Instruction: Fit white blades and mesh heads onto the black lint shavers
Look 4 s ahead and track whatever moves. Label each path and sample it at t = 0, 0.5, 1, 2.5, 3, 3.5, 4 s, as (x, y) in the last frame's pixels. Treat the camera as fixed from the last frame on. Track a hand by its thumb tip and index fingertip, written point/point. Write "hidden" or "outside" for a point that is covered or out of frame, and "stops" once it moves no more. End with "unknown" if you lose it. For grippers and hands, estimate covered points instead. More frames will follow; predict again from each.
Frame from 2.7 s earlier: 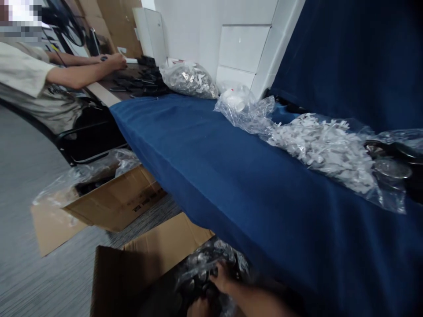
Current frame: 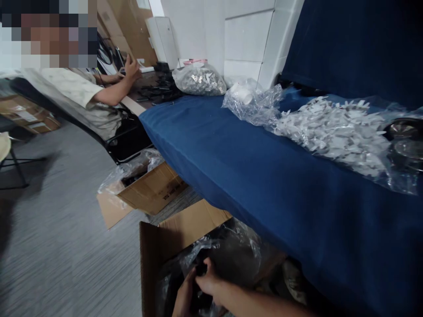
handful of black mesh heads: (200, 267) (192, 265) (174, 257) outside outside outside outside
right hand: (197, 278)/(201, 263) (189, 280)/(191, 261) (166, 275)/(169, 253) outside outside outside outside

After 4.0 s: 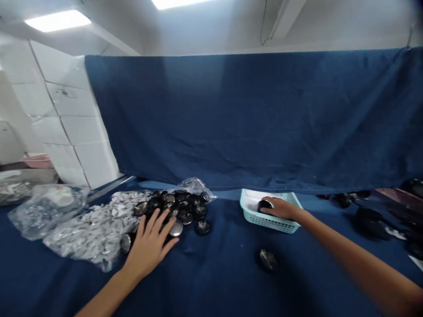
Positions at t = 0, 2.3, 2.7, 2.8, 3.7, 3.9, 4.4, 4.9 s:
black lint shaver: (272, 208) hidden hidden hidden (199, 272) (202, 275) (217, 266) (216, 271)
white blade: hidden hidden (123, 206) (133, 208) (225, 248) (224, 246) (226, 232) (222, 239)
left hand: (176, 238)/(176, 218) (125, 225)/(127, 220) (127, 208)/(130, 203) (141, 207)/(142, 204) (204, 267)/(192, 240) (207, 268)/(204, 243) (225, 265)/(217, 229) (215, 243)/(219, 237)

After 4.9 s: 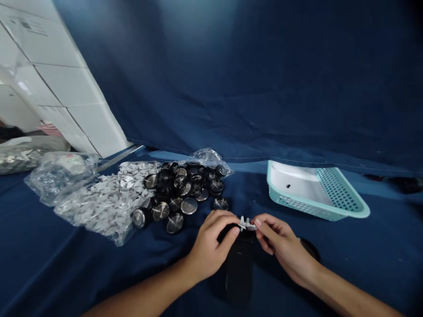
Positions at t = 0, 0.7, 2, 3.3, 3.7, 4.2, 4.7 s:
white blade: (246, 225) (248, 223) (243, 222) (241, 225) (240, 227) (238, 229) (240, 231)
left hand: (236, 229)/(242, 223) (247, 242)/(242, 217) (237, 222)/(243, 223) (237, 238)/(244, 232) (237, 240)/(242, 232) (238, 244)/(240, 233) (233, 229)/(247, 227)
right hand: (256, 219)/(254, 230) (257, 222)/(259, 239) (253, 230)/(243, 218) (253, 233)/(242, 228) (253, 236)/(242, 228) (251, 238)/(240, 231) (252, 238)/(246, 217)

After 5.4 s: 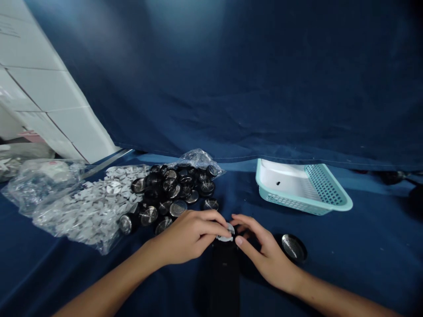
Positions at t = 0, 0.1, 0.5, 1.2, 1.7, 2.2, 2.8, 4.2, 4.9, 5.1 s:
black lint shaver: (225, 271) (224, 271) (224, 274) (224, 274) (224, 274) (217, 279) (216, 286) (221, 281) stops
white blade: (225, 232) (226, 234) (223, 237) (222, 238) (226, 238) (223, 242) (227, 247) (233, 246) stops
left hand: (218, 232)/(234, 239) (218, 232)/(234, 238) (217, 231)/(229, 234) (218, 228)/(230, 241) (224, 235)/(227, 234) (221, 230)/(226, 227) (237, 276)/(231, 228) (241, 276)/(237, 248) stops
right hand: (239, 238)/(232, 220) (239, 240)/(232, 220) (239, 242)/(231, 221) (238, 242)/(230, 226) (238, 243)/(230, 225) (236, 252)/(228, 230) (232, 244)/(219, 248) (243, 245)/(227, 246) (233, 252)/(227, 248) (235, 244)/(233, 247)

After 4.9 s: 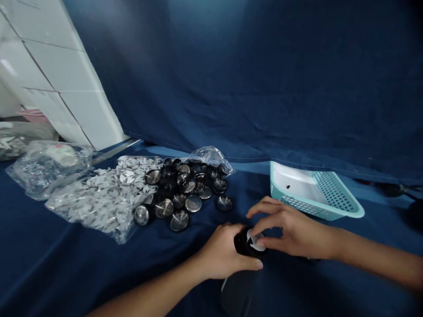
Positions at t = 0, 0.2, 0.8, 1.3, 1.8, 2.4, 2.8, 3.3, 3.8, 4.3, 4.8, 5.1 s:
white blade: (256, 240) (257, 240) (255, 241) (257, 241) (255, 240) (256, 240) (256, 240) (251, 234) (250, 235) hidden hidden hidden
black-rimmed mesh head: (308, 250) (308, 250) (308, 250) (308, 250) (308, 250) (308, 250) (308, 250) (308, 248) (261, 222) (252, 234) (252, 234) (256, 250)
left hand: (265, 270)/(255, 246) (265, 271)/(255, 244) (264, 271)/(255, 244) (266, 272)/(258, 242) (265, 273)/(256, 242) (264, 273)/(256, 243) (264, 272)/(256, 237) (262, 263)/(251, 228) (263, 261)/(251, 233) (260, 259)/(250, 234) (263, 261)/(253, 232) (263, 283)/(260, 251)
right hand: (259, 246)/(251, 242) (262, 238)/(257, 242) (263, 253)/(247, 238) (270, 276)/(251, 245) (269, 268)/(257, 240) (272, 257)/(257, 235) (304, 255)/(296, 218) (302, 252)/(292, 228) (263, 235)/(273, 225) (255, 253)/(245, 229) (262, 248)/(236, 242) (271, 265)/(238, 259)

